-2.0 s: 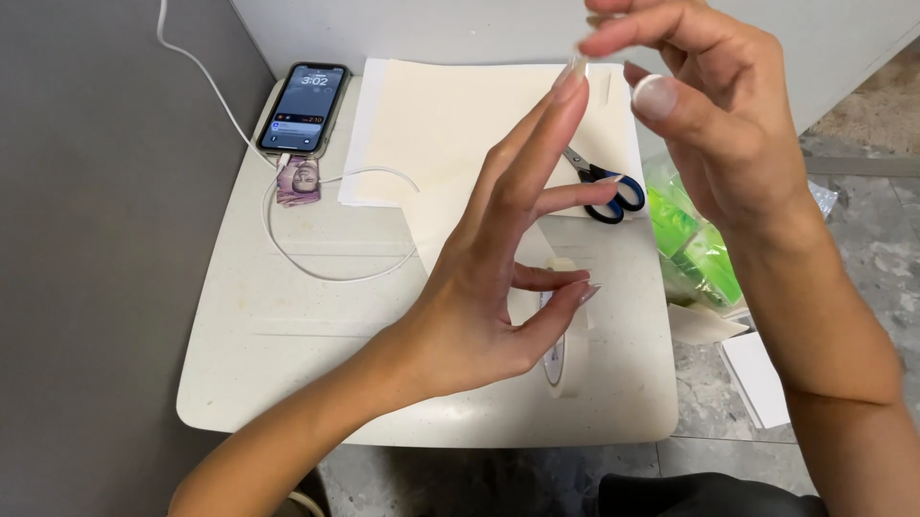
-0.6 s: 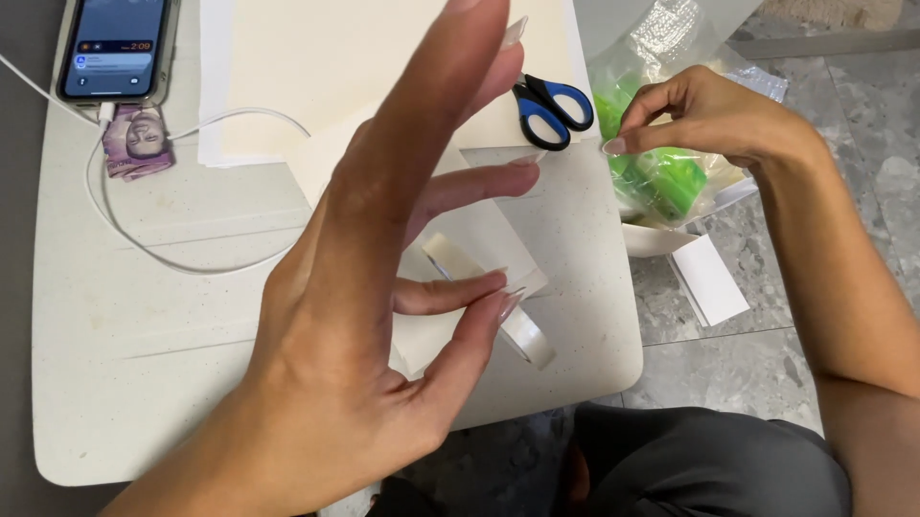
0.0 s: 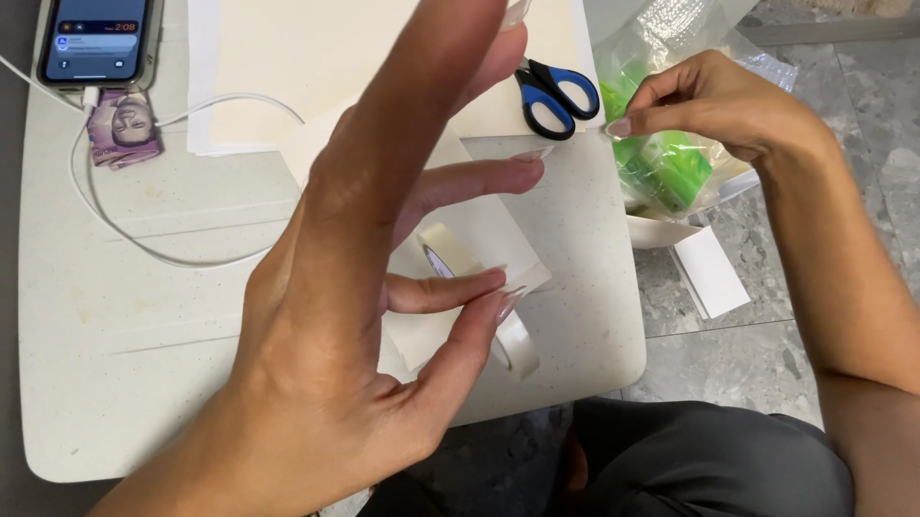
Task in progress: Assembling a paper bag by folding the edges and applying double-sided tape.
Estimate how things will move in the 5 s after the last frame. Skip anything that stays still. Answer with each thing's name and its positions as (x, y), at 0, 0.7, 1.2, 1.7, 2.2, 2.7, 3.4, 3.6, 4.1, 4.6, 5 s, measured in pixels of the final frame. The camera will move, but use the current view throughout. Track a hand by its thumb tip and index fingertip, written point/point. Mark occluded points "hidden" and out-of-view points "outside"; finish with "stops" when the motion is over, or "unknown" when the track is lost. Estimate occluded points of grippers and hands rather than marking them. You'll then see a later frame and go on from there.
roll of clear tape: (477, 299) (484, 315) (463, 307) (437, 287) (452, 297) (469, 289) (399, 224) (436, 245) (371, 232) (295, 270) (329, 259)
blue and black scissors: (540, 83) (540, 83) (540, 83) (540, 83) (540, 83) (540, 83) (540, 83) (540, 83) (540, 83) (518, 84) (523, 87)
left hand: (461, 289)/(416, 102) (444, 299)/(406, 121) (436, 307)/(397, 119) (482, 273)/(429, 1) (497, 270)/(485, 60) (504, 234)/(496, 208) (473, 186)/(452, 171) (434, 170)/(441, 161) (333, 160)/(365, 143) (285, 145)/(273, 54) (318, 167)/(331, 81)
right hand: (618, 133)/(622, 131) (615, 141)/(610, 135) (647, 108)/(635, 74) (612, 117)/(608, 85) (495, 236)/(489, 211) (509, 225)/(509, 208) (524, 290)/(492, 199) (479, 329)/(439, 288) (441, 262)/(428, 290) (555, 114)/(570, 98) (560, 115)/(574, 111)

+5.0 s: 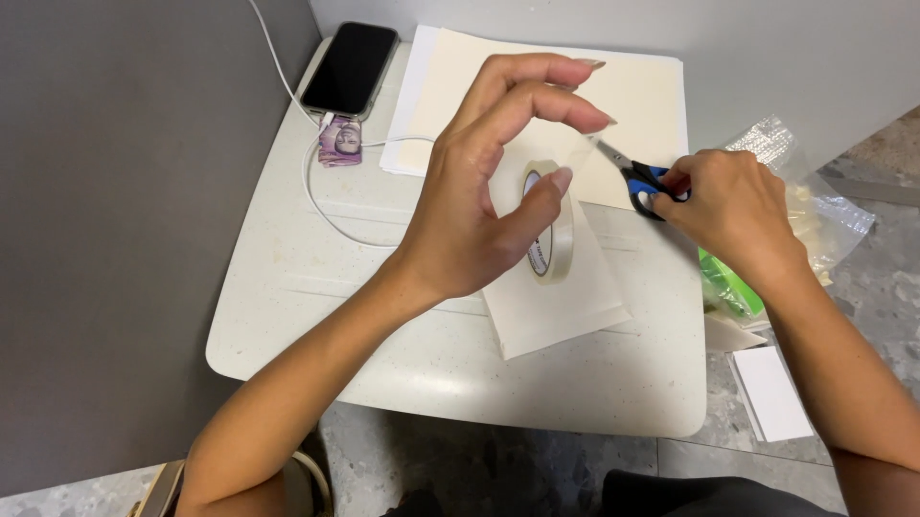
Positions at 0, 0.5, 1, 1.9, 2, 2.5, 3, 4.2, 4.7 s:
roll of clear tape: (548, 223) (554, 223) (584, 241) (585, 242) (583, 241) (579, 247) (562, 258) (550, 231) (562, 227)
blue and black scissors: (635, 174) (719, 150) (701, 189) (703, 195) (703, 195) (710, 197) (732, 230) (686, 233) (674, 223)
small piece of clear tape: hidden hidden hidden hidden hidden (625, 161) (590, 73) (591, 89) (626, 133)
left hand: (555, 174)/(598, 131) (554, 195)/(610, 131) (596, 204)/(637, 154) (601, 208)/(643, 160) (597, 210)/(645, 161) (617, 196)/(640, 151) (605, 163)/(583, 52) (592, 158)/(586, 75) (594, 173)/(626, 104)
right hand: (658, 200)/(669, 201) (756, 208)/(768, 133) (756, 250)/(764, 182) (766, 244)/(768, 184) (768, 246)/(769, 182) (773, 232)/(778, 205) (671, 320)/(689, 249) (570, 284)/(612, 256) (572, 276)/(615, 241)

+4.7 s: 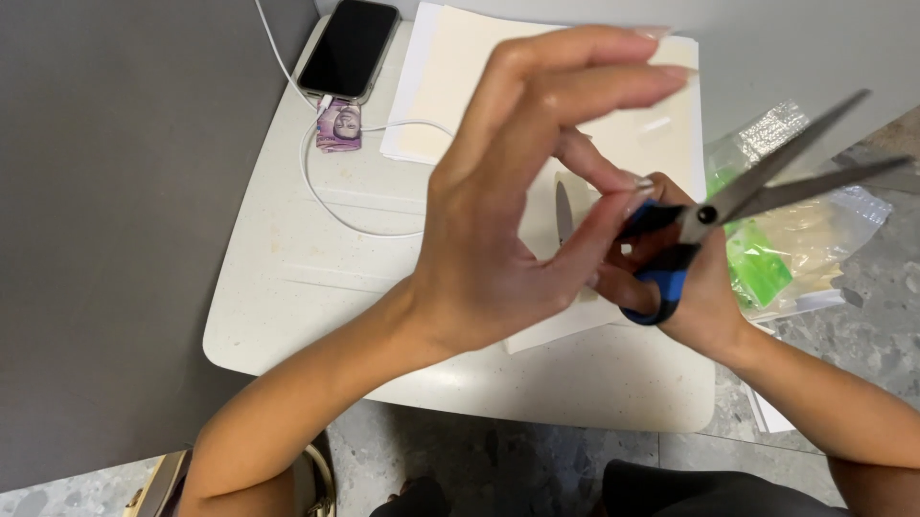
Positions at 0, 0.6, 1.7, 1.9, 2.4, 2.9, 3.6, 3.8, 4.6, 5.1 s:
roll of clear tape: (578, 223) (577, 264) (633, 292) (641, 272) (632, 287) (627, 265) (596, 209) (599, 205) (655, 100) (655, 100)
blue and black scissors: (701, 220) (697, 213) (742, 232) (738, 234) (730, 230) (677, 144) (647, 134) stops
small piece of clear tape: (658, 122) (699, 71) (725, 52) (754, 61) (734, 67) (683, 34) (630, 17) (627, 22) (620, 38) (691, 107)
small piece of clear tape: hidden hidden hidden hidden (707, 207) (686, 184) (634, 103) (616, 75) (640, 117) (711, 174)
left hand: (619, 166)/(662, 90) (617, 188)/(652, 89) (630, 316)/(669, 50) (646, 320)/(698, 74) (647, 329)/(681, 79) (644, 320)/(634, 58) (633, 236)/(592, 31) (614, 174)/(535, 17) (619, 239)/(577, 39) (691, 312)/(712, 129)
right hand: (586, 273)/(632, 236) (586, 288)/(611, 244) (782, 276)/(807, 210) (784, 276)/(810, 226) (787, 246)/(802, 221) (697, 173)/(728, 144) (614, 272)/(595, 247) (608, 275)/(609, 251) (630, 119)/(634, 103) (709, 190)/(698, 170)

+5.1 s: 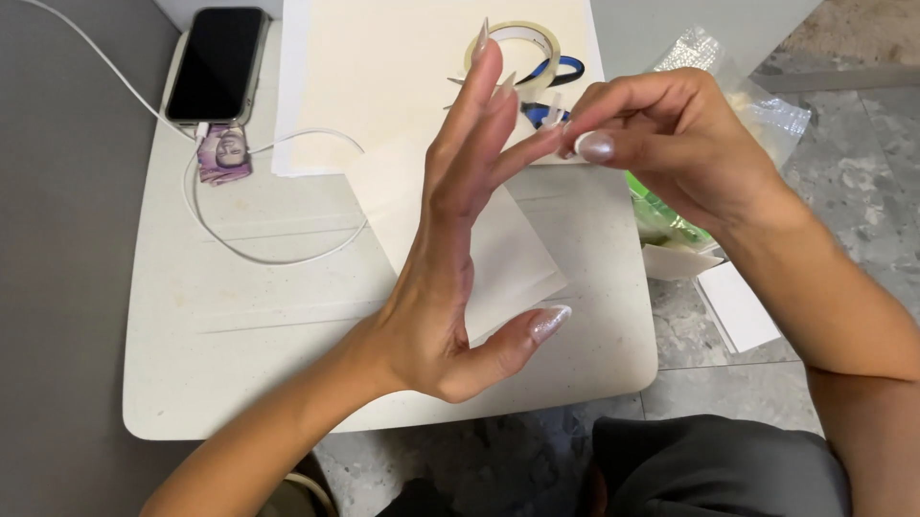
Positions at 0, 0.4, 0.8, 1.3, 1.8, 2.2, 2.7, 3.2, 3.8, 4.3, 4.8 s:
small piece of clear tape: (481, 90) (550, 127) hidden hidden hidden hidden hidden (576, 164) (608, 182) (643, 226) (636, 226)
small piece of clear tape: (563, 144) (574, 167) (642, 216) (651, 194) (654, 206) (635, 201) (622, 200) hidden hidden hidden hidden
left hand: (556, 305)/(505, 112) (566, 314)/(527, 131) (644, 376)/(656, 220) (607, 317)/(612, 179) (596, 299)/(598, 176) (589, 289)/(587, 167) (575, 281)/(576, 163) (576, 298)/(564, 157) (584, 323)/(593, 183) (543, 245)/(542, 164) (540, 246)/(544, 180)
right hand: (586, 153)/(571, 134) (602, 164)/(592, 171) (657, 220)/(670, 215) (663, 196)/(684, 187) (666, 208)/(698, 203) (645, 204)/(669, 197) (630, 206)/(648, 202) (686, 162)/(697, 151) (621, 201)/(610, 179) (657, 227)/(647, 181) (651, 230)/(638, 183)

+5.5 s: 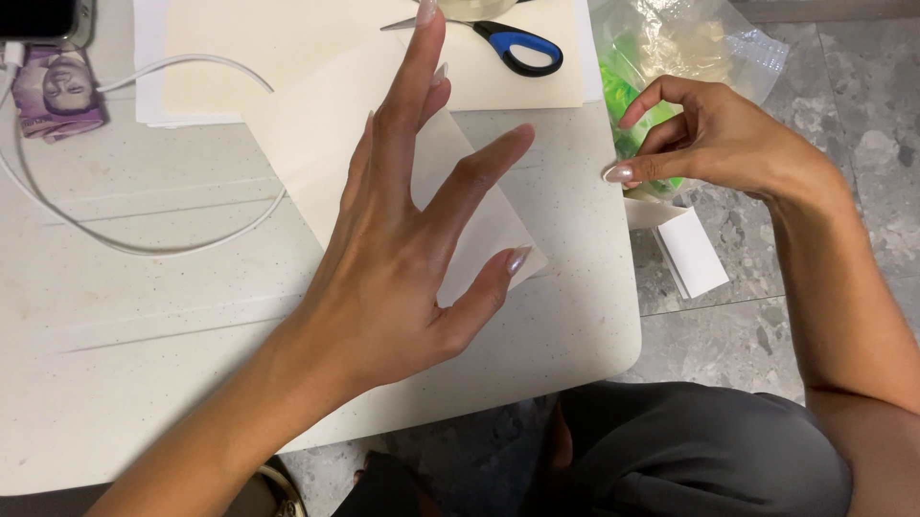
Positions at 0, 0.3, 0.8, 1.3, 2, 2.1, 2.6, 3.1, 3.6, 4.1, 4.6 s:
white paper bag: (395, 194) (395, 194) (395, 194) (411, 199) (442, 97) (443, 102) (466, 168) (476, 240) (497, 229) (479, 212) (495, 220)
left hand: (520, 238)/(532, 145) (510, 222)/(518, 125) (473, 202)/(463, 103) (292, 207)/(256, 196) (341, 170)/(200, 80) (322, 152)/(228, 57) (334, 160)/(318, 142) (309, 213)/(355, 194) (297, 312)/(340, 148) (393, 250)/(379, 200) (413, 267)/(402, 188)
right hand: (617, 177)/(625, 137) (613, 180)/(649, 125) (655, 147)/(682, 96) (514, 161)/(486, 113) (545, 54)/outside (545, 79)/outside (536, 117)/(552, 88) (540, 159)/(531, 129) (594, 214)/(560, 219) (645, 188)/(559, 109) (525, 197)/(498, 142)

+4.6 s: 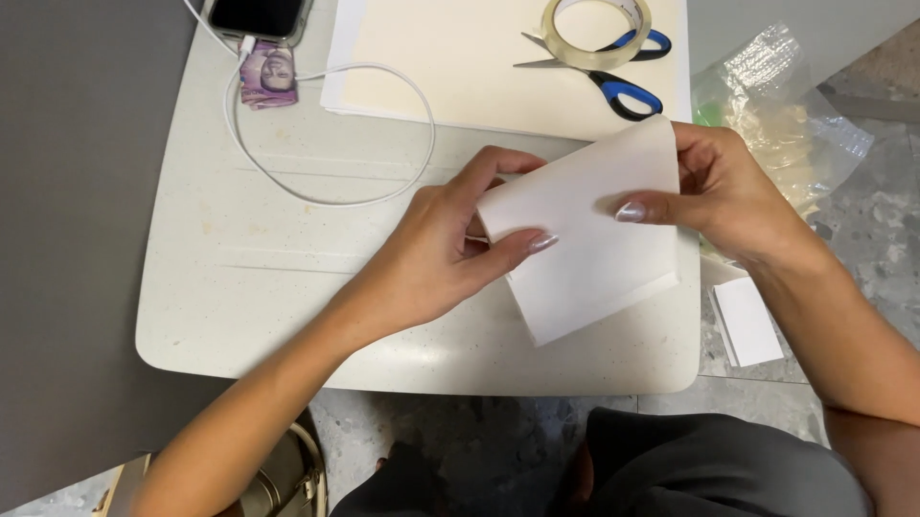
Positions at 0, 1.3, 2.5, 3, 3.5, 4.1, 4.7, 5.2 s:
white paper bag: (586, 230) (614, 265) (580, 225) (582, 230) (584, 227) (591, 223) (599, 192) (638, 218)
small piece of clear tape: hidden hidden (707, 176) (649, 243) (608, 253) (608, 250) (609, 242) hidden
left hand: (544, 235)/(541, 178) (559, 303)/(606, 243) (547, 264)/(564, 198) (556, 285)/(582, 211) (570, 290)/(589, 215) (572, 289)/(590, 212) (560, 283)/(601, 209) (592, 315)/(628, 234)
right hand: (622, 211)/(605, 165) (625, 207)/(581, 124) (711, 158)/(717, 165) (662, 244)/(668, 239) (619, 250)/(625, 242) (609, 263)/(621, 239) (581, 254)/(643, 227) (663, 258)/(623, 166)

